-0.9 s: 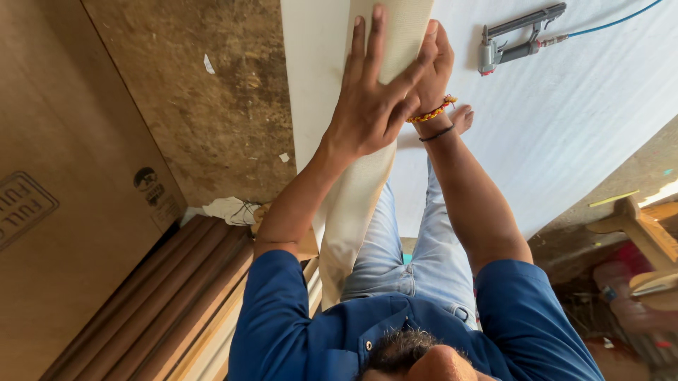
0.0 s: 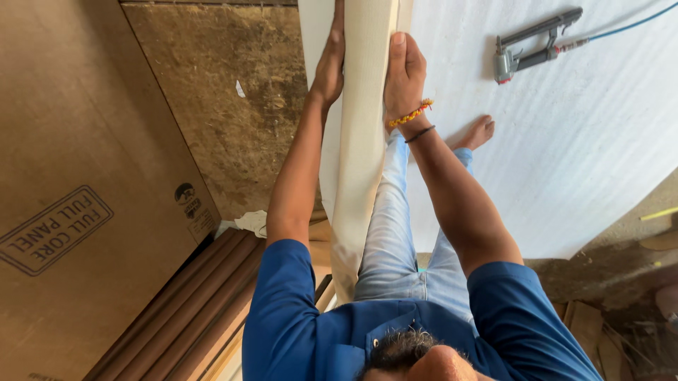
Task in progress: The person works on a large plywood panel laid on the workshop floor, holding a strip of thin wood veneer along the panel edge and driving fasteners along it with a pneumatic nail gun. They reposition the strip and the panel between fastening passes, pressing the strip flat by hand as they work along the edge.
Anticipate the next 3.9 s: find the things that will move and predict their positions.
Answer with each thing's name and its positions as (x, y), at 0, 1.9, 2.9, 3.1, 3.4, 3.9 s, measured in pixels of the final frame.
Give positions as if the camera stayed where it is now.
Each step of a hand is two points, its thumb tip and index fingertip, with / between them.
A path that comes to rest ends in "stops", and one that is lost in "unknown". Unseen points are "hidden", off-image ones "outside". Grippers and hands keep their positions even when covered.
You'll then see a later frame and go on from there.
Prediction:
grey and red pneumatic nail gun: (528, 51) (499, 62) (443, 54) (437, 57) (464, 35) (432, 82)
large light plywood panel: (379, 132) (359, 132) (378, 152) (374, 152) (371, 142) (369, 160)
cream veneer edge strip: (361, 132) (306, 170) (340, 165) (338, 167) (335, 163) (334, 175)
left hand: (354, 37)/outside (281, 115)/(274, 73) (327, 92)/(344, 47) (323, 93)/(339, 54) (314, 89)/(325, 44) (310, 103)/(313, 49)
right hand: (402, 31)/(378, 44) (502, 71)/(510, 61) (417, 71)/(412, 45) (412, 71)/(408, 45) (427, 57)/(427, 28) (404, 97)/(399, 71)

